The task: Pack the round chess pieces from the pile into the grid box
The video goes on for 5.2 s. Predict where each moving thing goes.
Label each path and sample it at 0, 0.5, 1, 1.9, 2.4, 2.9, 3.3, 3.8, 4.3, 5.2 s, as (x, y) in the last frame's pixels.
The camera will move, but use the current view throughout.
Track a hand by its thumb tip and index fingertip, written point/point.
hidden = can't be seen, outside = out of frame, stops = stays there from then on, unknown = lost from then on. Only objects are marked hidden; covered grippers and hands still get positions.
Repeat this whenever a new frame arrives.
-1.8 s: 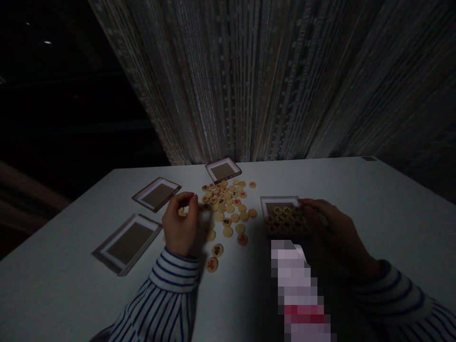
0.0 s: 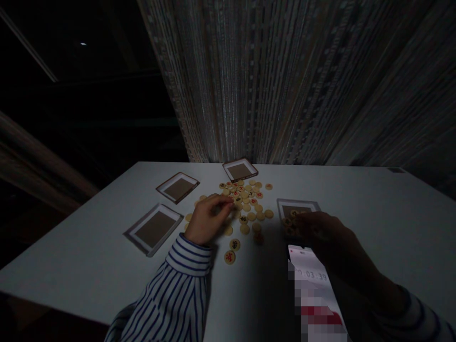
round wooden chess piece with black character: (234, 244) (234, 244) (234, 244) (235, 244) (239, 237) (241, 233) (242, 229) (244, 234) (246, 243) (248, 241)
left hand: (231, 204)/(233, 204) (239, 244)/(239, 237) (240, 248)/(237, 243) (241, 247)/(234, 245) (244, 241)/(242, 234) (243, 237)/(247, 227) (243, 235)/(245, 224) (247, 240)/(248, 228) (248, 250)/(257, 237) (251, 249)/(253, 232)
right hand: (300, 223)/(292, 223) (292, 238)/(284, 234) (291, 242)/(284, 239) (290, 245)/(282, 242) (291, 245)/(282, 242) (292, 245)/(282, 243) (292, 244)/(283, 244) (292, 245)/(283, 244) (294, 245)/(285, 245) (296, 246)/(288, 247)

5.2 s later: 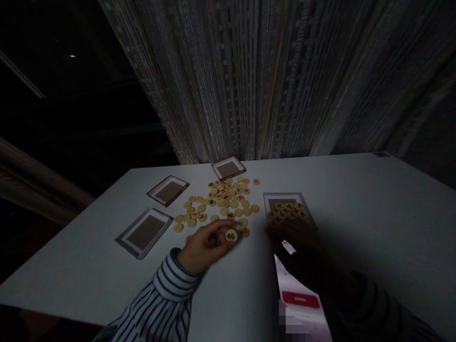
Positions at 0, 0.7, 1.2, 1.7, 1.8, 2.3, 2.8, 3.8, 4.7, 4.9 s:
round wooden chess piece with black character: (231, 236) (244, 214) (254, 193) (254, 195) (254, 196) (259, 201) (267, 205) (267, 204) (262, 200) (262, 200)
left hand: (233, 243)/(236, 227) (250, 220)/(246, 207) (259, 198)/(255, 184) (258, 201)/(251, 187) (257, 202)/(249, 190) (263, 206)/(257, 198) (266, 211)/(265, 199) (266, 208)/(265, 203) (260, 204)/(260, 198) (259, 204)/(260, 198)
right hand: (273, 236)/(266, 237) (274, 236)/(266, 237) (281, 230)/(273, 229) (296, 216)/(290, 213) (299, 214)/(293, 211) (299, 211)/(294, 207) (294, 214)/(289, 209) (274, 210)/(265, 201) (266, 204)/(259, 199) (267, 205)/(260, 200)

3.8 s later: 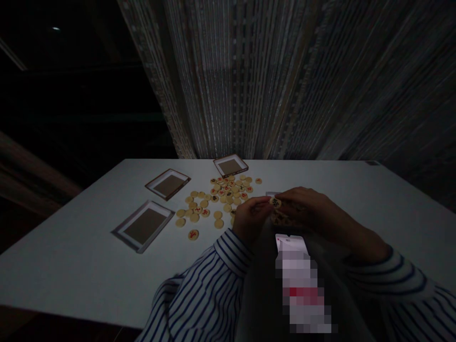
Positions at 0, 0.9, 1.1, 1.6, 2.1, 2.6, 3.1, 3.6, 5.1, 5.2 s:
right hand: (282, 208)/(273, 199) (273, 202)/(265, 197) (273, 203)/(266, 198) (277, 197)/(272, 194) (276, 198)/(272, 198) (275, 199)/(274, 202) (276, 202)/(276, 205) (276, 202)/(274, 203) (284, 194)/(278, 196) (284, 193)/(279, 195)

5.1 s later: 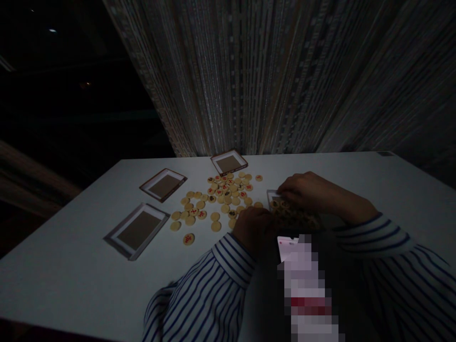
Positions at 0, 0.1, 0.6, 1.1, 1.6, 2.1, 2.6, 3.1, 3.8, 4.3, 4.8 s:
round wooden chess piece with black character: (232, 214) (232, 214) (232, 214) (232, 214) (232, 214) (232, 214) (232, 214) (231, 215) (232, 213) (230, 208) (227, 200)
left hand: (277, 223)/(276, 226) (275, 221)/(275, 224) (251, 202)/(255, 203) (223, 185)/(226, 186) (216, 182)/(218, 182) (224, 181)/(225, 179) (226, 211)/(235, 203) (228, 218)/(236, 206) (230, 219)/(236, 207) (232, 212)/(233, 204) (228, 205)/(228, 195)
right hand: (286, 192)/(279, 194) (285, 191)/(280, 193) (289, 186)/(283, 188) (292, 180)/(283, 182) (259, 177)/(253, 179) (260, 178)/(253, 178) (254, 187)/(252, 192) (250, 192)/(252, 198) stops

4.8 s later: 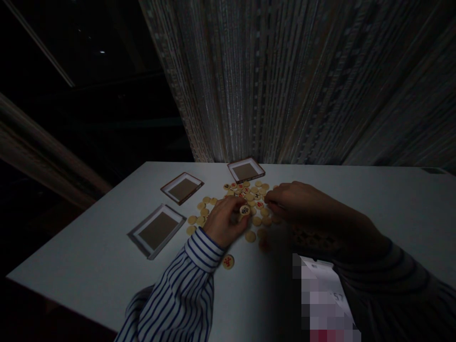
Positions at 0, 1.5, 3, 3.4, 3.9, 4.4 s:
round wooden chess piece with black character: (244, 210) (248, 203) (248, 203) (254, 206) (258, 207) (266, 205)
left hand: (245, 215)/(246, 205) (249, 208)/(249, 196) (247, 205)/(247, 196) (253, 208)/(251, 201) (257, 210)/(252, 204) (254, 206)/(251, 204)
right hand: (270, 202)/(273, 209) (272, 202)/(272, 204) (275, 196)/(272, 199) (277, 196)/(272, 199) (265, 213)/(254, 205) (271, 212)/(263, 204)

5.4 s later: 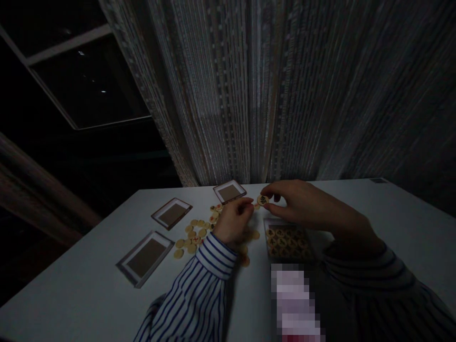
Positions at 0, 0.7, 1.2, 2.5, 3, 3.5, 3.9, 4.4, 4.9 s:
round wooden chess piece with black character: (263, 200) (271, 204) (271, 209) hidden hidden hidden hidden hidden hidden
left hand: (255, 207)/(256, 203) (252, 229)/(258, 219) (256, 234)/(258, 223) (256, 234)/(256, 224) stops
right hand: (267, 205)/(259, 200) (273, 208)/(269, 204) (272, 212)/(270, 210) (275, 222)/(276, 224) (274, 222)/(274, 224) stops

